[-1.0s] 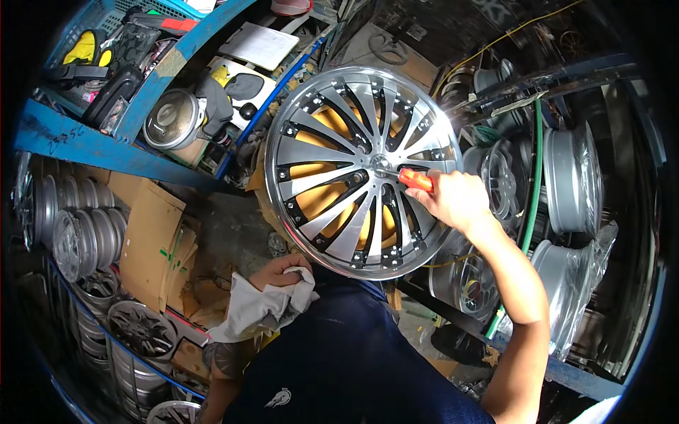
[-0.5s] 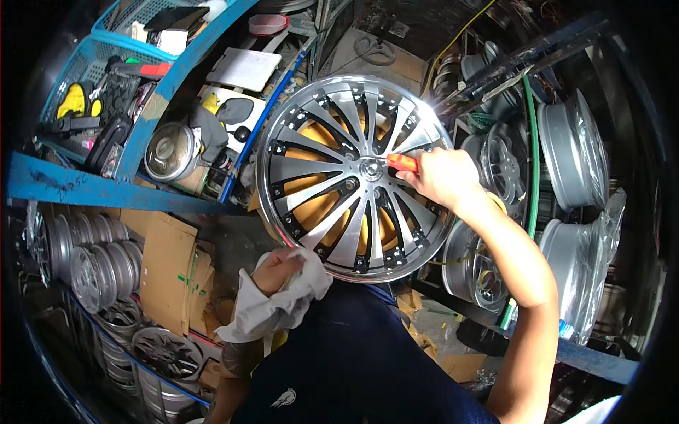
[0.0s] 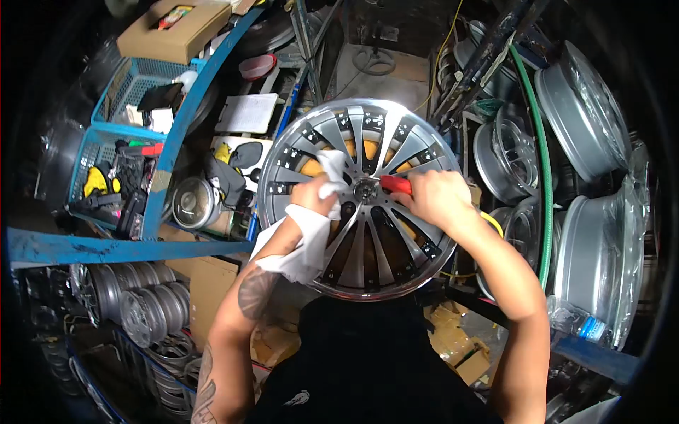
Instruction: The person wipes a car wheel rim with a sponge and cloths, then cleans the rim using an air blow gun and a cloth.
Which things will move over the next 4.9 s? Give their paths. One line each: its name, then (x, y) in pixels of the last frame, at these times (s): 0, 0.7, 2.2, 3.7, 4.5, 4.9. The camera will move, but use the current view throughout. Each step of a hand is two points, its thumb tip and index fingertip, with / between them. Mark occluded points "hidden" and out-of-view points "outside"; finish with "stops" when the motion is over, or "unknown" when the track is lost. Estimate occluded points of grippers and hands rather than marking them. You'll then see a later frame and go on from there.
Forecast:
red air blow gun: (396, 184) (447, 199) (477, 195) (457, 238) (474, 249) (469, 245)
white cloth: (308, 228) (327, 214) (374, 204) (377, 214) (377, 212) (382, 215)
left hand: (332, 194)/(328, 185) (328, 166)/(345, 171) (409, 167)/(392, 166) (386, 204)/(389, 187) (371, 201)/(389, 186) (393, 202)/(408, 185)
right hand: (396, 198)/(420, 191) (448, 208)/(461, 210) (473, 205)/(482, 214) (454, 245)/(463, 253) (471, 252)/(479, 260) (467, 248)/(472, 253)

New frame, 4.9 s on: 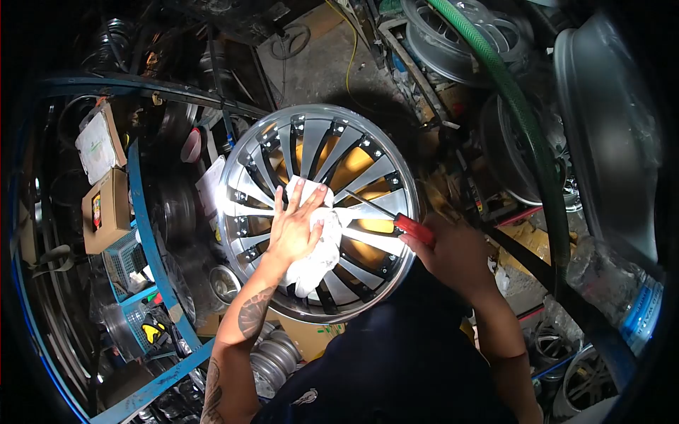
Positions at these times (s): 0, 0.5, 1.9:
red air blow gun: (413, 228) (408, 231) (413, 260)
white cloth: (314, 242) (316, 237) (310, 299)
left hand: (319, 220)/(323, 190) (326, 212)/(329, 179) (335, 303)/(334, 303)
right hand: (406, 239)/(428, 230) (403, 244)/(423, 233) (404, 274)/(426, 260)

